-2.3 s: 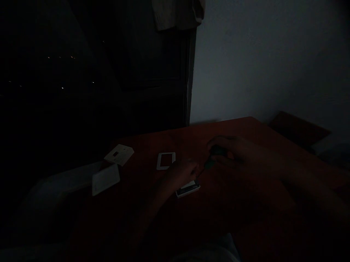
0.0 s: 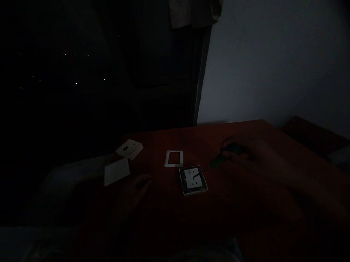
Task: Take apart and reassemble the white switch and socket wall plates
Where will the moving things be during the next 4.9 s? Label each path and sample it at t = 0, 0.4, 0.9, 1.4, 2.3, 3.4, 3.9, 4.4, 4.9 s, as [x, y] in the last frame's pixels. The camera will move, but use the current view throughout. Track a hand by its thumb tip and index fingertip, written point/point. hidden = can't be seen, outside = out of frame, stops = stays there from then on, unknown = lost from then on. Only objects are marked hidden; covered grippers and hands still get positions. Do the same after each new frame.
green-handled screwdriver: [220, 159] [208, 160] [199, 163] [185, 164] [191, 161] [190, 163] [191, 162] stops
left hand: [148, 182]/[150, 180] [163, 183]/[164, 172] [192, 194]/[186, 168] stops
right hand: [226, 155]/[222, 151] [213, 157]/[209, 153] [204, 160]/[199, 155] [184, 170]/[176, 161] [194, 162]/[185, 152] [192, 161]/[186, 155] [191, 167]/[180, 151] [188, 159]/[189, 148] [193, 153]/[189, 148]

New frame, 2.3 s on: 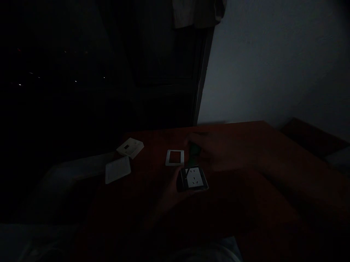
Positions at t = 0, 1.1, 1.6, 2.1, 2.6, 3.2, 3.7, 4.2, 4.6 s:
green-handled screwdriver: [192, 159] [191, 161] [192, 159] [193, 159] [193, 158] [217, 153] [230, 161] [229, 174] [229, 184]
left hand: [195, 191]/[185, 166] [195, 190]/[185, 166] [193, 190]/[184, 166] [193, 190]/[185, 167] [193, 190]/[185, 167] [183, 180]/[188, 179] [184, 178]/[189, 175] [183, 177]/[187, 173] [181, 177]/[186, 173]
right hand: [195, 159]/[187, 149] [194, 159]/[188, 152] [193, 164]/[182, 149] [190, 156]/[190, 146] [194, 151]/[190, 146] [222, 142]/[222, 144] [237, 147]/[236, 152] [204, 165]/[205, 164] [201, 168]/[201, 169]

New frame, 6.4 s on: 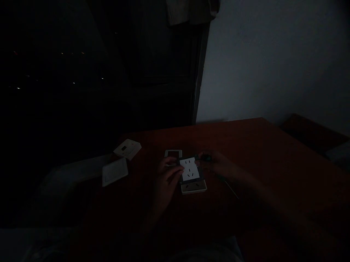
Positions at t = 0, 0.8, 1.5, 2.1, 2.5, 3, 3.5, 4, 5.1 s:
green-handled screwdriver: [221, 177] [222, 177] [225, 177] [225, 180] hidden hidden hidden hidden [213, 145]
white socket module with gray rim: [189, 170] [189, 170] [192, 171] [184, 171] [171, 173] [168, 174] [176, 179] [180, 178] [180, 178]
white plastic back box: [194, 186] [194, 186] [194, 186] [194, 186] [194, 186] [192, 175] [189, 168] [185, 162] [151, 150]
left hand: [180, 171]/[184, 170] [173, 170]/[175, 170] [153, 180]/[153, 177] [182, 184]/[182, 159] [169, 185]/[170, 163] [166, 186]/[168, 165] [176, 191]/[179, 168] [182, 176]/[187, 155] [149, 159]/[152, 158]
right hand: [196, 163]/[198, 163] [196, 164]/[197, 165] [197, 163]/[200, 164] [196, 164]/[195, 166] [202, 168]/[199, 163] [202, 170]/[196, 163] unknown

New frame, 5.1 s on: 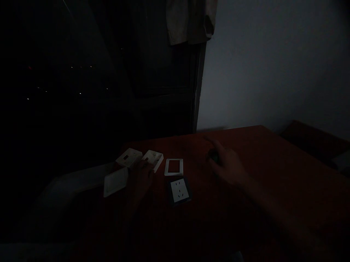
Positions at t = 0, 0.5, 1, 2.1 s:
green-handled screwdriver: [214, 156] [208, 167] [205, 173] [205, 175]
left hand: [151, 170]/[154, 168] [149, 168]/[152, 166] [163, 175]/[165, 167] [170, 175]/[176, 172]
right hand: [209, 158]/[205, 139] [218, 161]/[214, 163] [209, 181]/[204, 175] [208, 183]/[203, 177]

